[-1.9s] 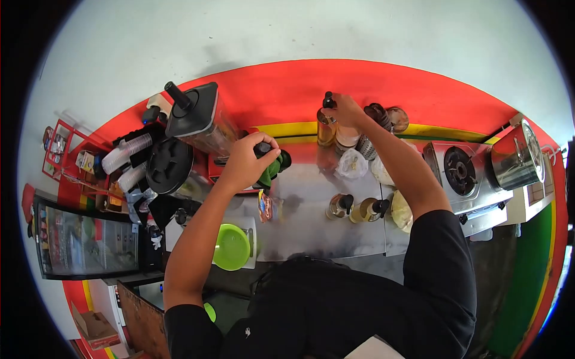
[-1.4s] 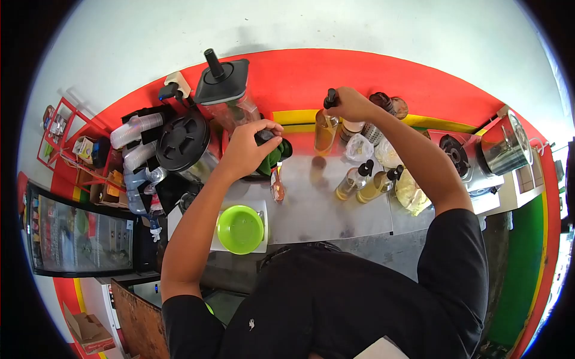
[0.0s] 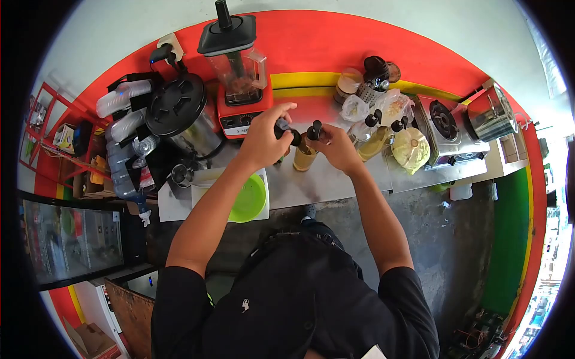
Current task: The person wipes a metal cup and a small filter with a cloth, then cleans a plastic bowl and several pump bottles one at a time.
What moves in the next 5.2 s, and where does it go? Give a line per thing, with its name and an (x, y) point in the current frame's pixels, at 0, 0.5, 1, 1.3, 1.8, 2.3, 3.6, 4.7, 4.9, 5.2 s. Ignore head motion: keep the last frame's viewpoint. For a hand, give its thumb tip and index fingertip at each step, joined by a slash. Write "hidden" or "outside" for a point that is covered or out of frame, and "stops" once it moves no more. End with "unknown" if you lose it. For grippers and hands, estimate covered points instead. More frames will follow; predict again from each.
green and grey cloth: (287, 136) (343, 149) (361, 170) (368, 151) (347, 156) (311, 151) (314, 155) (302, 154) (300, 164) (306, 155)
pump bottle of amber syrup: (306, 151) hidden hidden hidden (318, 145) (310, 138) (311, 139) (306, 139) (304, 146) (307, 142)
left hand: (285, 131)/(294, 106) (345, 145)/(370, 122) (344, 145)/(357, 135) (365, 114)/(367, 108) (311, 157)/(304, 123) (312, 143)/(305, 137) (316, 136)/(309, 138) (311, 137)/(308, 131) (307, 138)/(304, 135) (308, 139)/(301, 135)
right hand: (308, 144)/(312, 139) (343, 153)/(357, 123) (380, 158)/(389, 161) (391, 145)/(391, 156) (346, 154)/(344, 156) (309, 147)/(318, 132) (314, 155)/(306, 130) (296, 155)/(305, 132) (294, 167)/(301, 141) (298, 161)/(303, 132)

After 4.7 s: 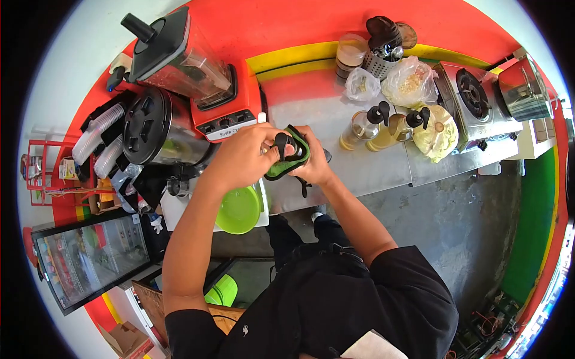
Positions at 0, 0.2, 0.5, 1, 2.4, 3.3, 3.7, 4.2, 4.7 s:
pump bottle of amber syrup: (287, 149) (289, 153) (290, 151) (288, 148) (286, 145) (294, 138) stops
left hand: (288, 151)/(286, 140) (284, 153)/(283, 144) (285, 153)/(280, 145) (289, 153)/(270, 144) (278, 140)/(274, 126) (293, 123)/(269, 127) (301, 123)/(272, 133) (294, 121)/(272, 123) (290, 141)/(282, 127)
right hand: (280, 167)/(289, 134) (285, 175)/(291, 140) (283, 174)/(286, 135) (272, 155)/(278, 144) (285, 167)/(291, 137) (294, 159)/(301, 131) (274, 145)/(295, 112) (291, 156)/(302, 123) (274, 154)/(284, 122)

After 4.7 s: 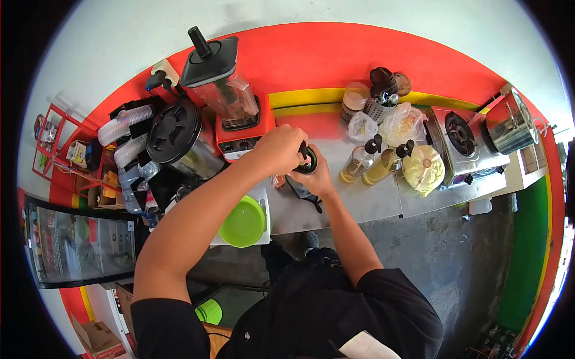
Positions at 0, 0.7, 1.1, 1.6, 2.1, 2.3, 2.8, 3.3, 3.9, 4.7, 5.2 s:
green and grey cloth: (303, 187) (298, 192) (303, 183) (293, 188) (307, 172) (316, 178) (319, 178) (323, 188) (351, 212) (325, 211) (328, 195)
pump bottle of amber syrup: (305, 159) (301, 167) (302, 159) (302, 164) (298, 160) (303, 162) (290, 158) (294, 158) (324, 173) (307, 161) (312, 163)
left hand: (303, 162)/(298, 150) (303, 158)/(295, 147) (302, 161)/(300, 150) (309, 157)/(295, 150) (309, 138)/(307, 156) (308, 130)/(300, 153) (272, 127)/(263, 159) (284, 126)/(265, 160) (317, 119)/(293, 153) (317, 116)/(298, 148) (322, 129)/(305, 155)
right hand: (287, 173)/(298, 148) (297, 187)/(309, 161) (285, 175)/(293, 152) (291, 182)/(305, 162) (287, 180)/(301, 147) (298, 188)/(307, 149) (308, 181)/(311, 145) (319, 187)/(319, 158) (355, 181)/(328, 156) (303, 195)/(318, 130) (314, 193)/(297, 156)

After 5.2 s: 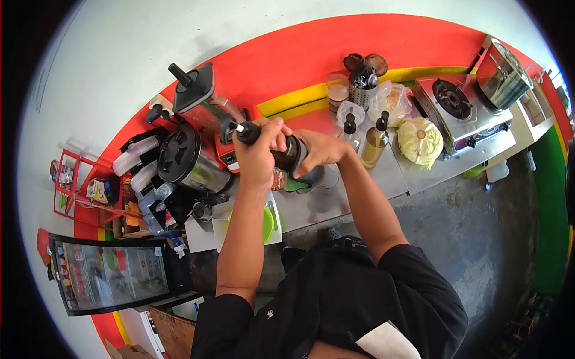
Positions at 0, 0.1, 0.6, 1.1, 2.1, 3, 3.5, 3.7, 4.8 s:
green and grey cloth: (310, 178) (316, 184) (328, 186) (350, 190) (358, 183) (352, 184) (345, 181) (343, 175) (337, 181)
pump bottle of amber syrup: (280, 150) (282, 156) (291, 158) (296, 163) (286, 156) stops
clear pump bottle, nearly empty: (349, 136) (349, 136) (349, 136) (349, 136) (349, 136) (346, 159) stops
left hand: (279, 119)/(269, 143) (274, 120)/(263, 145) (290, 125)/(291, 144) (298, 135)/(299, 149) (351, 140)/(344, 122) (354, 159)/(346, 150) (339, 168)/(349, 147) (338, 160)/(346, 148) (337, 160)/(343, 148)
right hand: (296, 178)/(275, 149) (302, 187)/(284, 162) (329, 180)/(324, 170) (366, 184)/(359, 170) (376, 170)/(375, 153) (356, 176)/(371, 171) (341, 164)/(357, 148) (334, 161)/(355, 133) (345, 166)/(353, 153)

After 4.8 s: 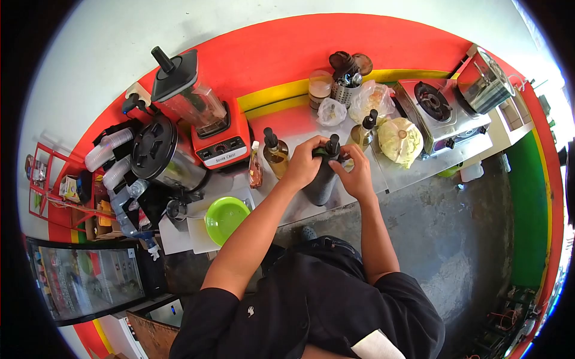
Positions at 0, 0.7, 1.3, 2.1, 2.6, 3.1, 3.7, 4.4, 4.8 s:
green and grey cloth: (322, 178) (319, 182) (325, 190) (308, 194) (314, 190) (310, 187) (315, 178) (309, 192) (309, 197)
clear pump bottle, nearly empty: (330, 154) (328, 160) (324, 157) (320, 166) (326, 155) (317, 150) (321, 153) (320, 158) (315, 164)
left hand: (322, 157)/(329, 144) (330, 157)/(342, 143) (327, 160)/(332, 149) (323, 156)/(325, 145) (331, 153)/(329, 143) (324, 149)/(321, 141) (324, 150)/(321, 143) (321, 151)/(319, 144) (323, 145)/(317, 136)
right hand: (330, 162)/(339, 150) (317, 167)/(322, 149) (310, 165)/(308, 153) (307, 184)/(320, 160) (313, 163)/(310, 147) (309, 153)/(305, 146) (327, 153)/(324, 147) (304, 165)/(316, 146) (303, 181)/(313, 157)

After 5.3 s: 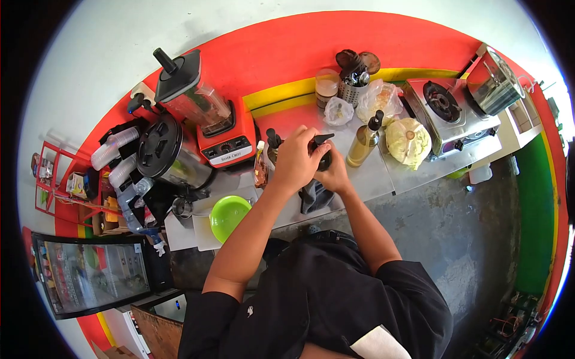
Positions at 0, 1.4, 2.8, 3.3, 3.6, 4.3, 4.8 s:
green and grey cloth: (315, 193) (325, 191) (314, 195) (317, 198) (326, 194) (365, 190) (364, 187)
clear pump bottle, nearly empty: (321, 156) (324, 160) (321, 162) (322, 169) (328, 168) (330, 152) (326, 151)
left hand: (326, 147)/(319, 140) (327, 148)/(324, 142) (323, 151)/(325, 144) (340, 148)/(329, 155) (341, 148)/(330, 164) (344, 123)/(333, 137) (343, 127)/(335, 132)
right hand: (304, 171)/(311, 146) (321, 180)/(319, 149) (304, 169)/(323, 151) (310, 183)/(316, 162) (325, 189)/(326, 160) (383, 181)/(385, 170) (382, 175)/(386, 166)

